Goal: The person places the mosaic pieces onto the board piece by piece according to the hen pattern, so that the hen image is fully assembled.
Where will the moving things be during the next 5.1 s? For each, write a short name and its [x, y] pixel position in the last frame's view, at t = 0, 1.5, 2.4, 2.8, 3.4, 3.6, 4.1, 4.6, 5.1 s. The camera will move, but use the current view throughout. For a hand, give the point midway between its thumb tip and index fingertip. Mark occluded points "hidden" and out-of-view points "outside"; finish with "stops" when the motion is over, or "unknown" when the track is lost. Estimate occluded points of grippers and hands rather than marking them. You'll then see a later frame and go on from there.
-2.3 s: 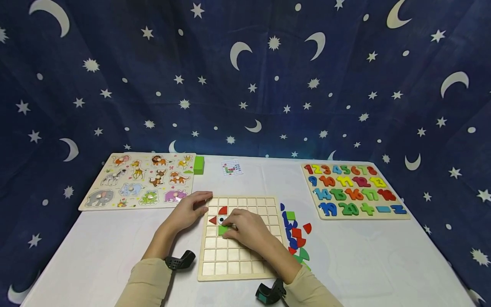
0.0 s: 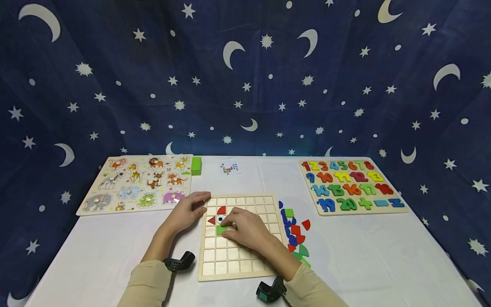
light green square tile: [289, 212] [290, 213] [289, 210] [289, 210] [288, 210] [288, 207] [278, 204] [256, 213] [228, 232]
right hand: [222, 231] [289, 211] [290, 211] [290, 212] [290, 211] [290, 211] [279, 208] [257, 216] [230, 235]

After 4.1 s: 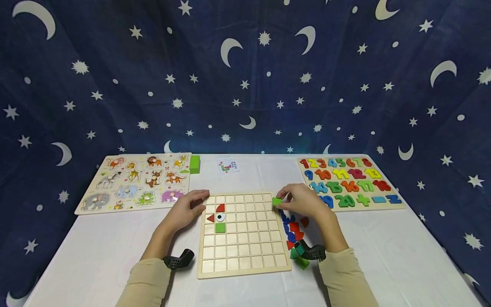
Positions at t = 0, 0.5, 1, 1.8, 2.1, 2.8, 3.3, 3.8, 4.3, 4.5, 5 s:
light green square tile: [277, 201] [255, 210] [227, 230] [220, 239] stops
right hand: [278, 205] [256, 214] [229, 233] [220, 242] [221, 243] [221, 243] [221, 241] [221, 242] [228, 232] [239, 225] [276, 228]

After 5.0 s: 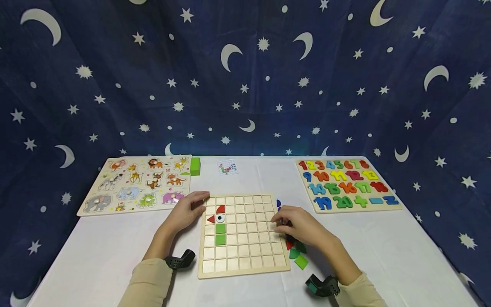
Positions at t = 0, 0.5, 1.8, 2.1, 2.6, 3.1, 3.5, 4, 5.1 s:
dark green quarter-circle tile: [301, 247] [301, 247] [301, 247] [301, 247] [301, 247] [300, 247] [299, 234] [302, 234] [260, 224]
light green square tile: [302, 262] [302, 262] [302, 262] [302, 262] [302, 262] [300, 258] [296, 243] stops
dark green quarter-circle tile: [294, 253] [294, 253] [294, 253] [294, 253] [294, 253] [292, 250] [290, 238] stops
red triangle tile: [289, 245] [289, 245] [289, 245] [289, 245] [289, 245] [288, 242] [285, 230] stops
right hand: [275, 228] [292, 232] [303, 225] [303, 225] [299, 236] [296, 243] [297, 235] [304, 240] [259, 229]

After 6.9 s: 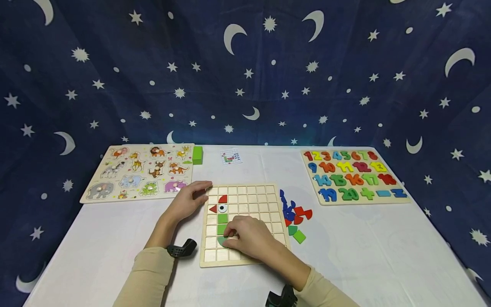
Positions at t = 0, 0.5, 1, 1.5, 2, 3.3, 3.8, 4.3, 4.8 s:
light green square tile: [299, 236] [299, 236] [299, 236] [299, 236] [297, 236] [255, 231] [234, 240] stops
right hand: [225, 242] [228, 241] [287, 229] [301, 240] [301, 239] [258, 234] [237, 244] stops

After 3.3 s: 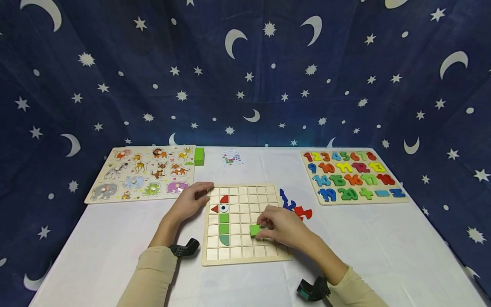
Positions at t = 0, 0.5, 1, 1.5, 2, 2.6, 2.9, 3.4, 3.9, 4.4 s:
light green square tile: [255, 230] [236, 238] stops
right hand: [259, 233] [238, 242] [239, 243] [238, 243] [238, 244] [273, 226] [289, 228] [291, 230] [292, 232] [289, 226]

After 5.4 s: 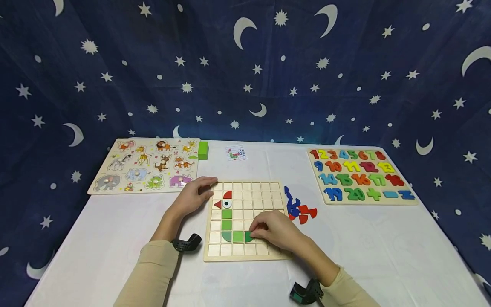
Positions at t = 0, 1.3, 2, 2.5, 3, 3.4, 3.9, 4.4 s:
right hand: [251, 236] [251, 233] [292, 219] stops

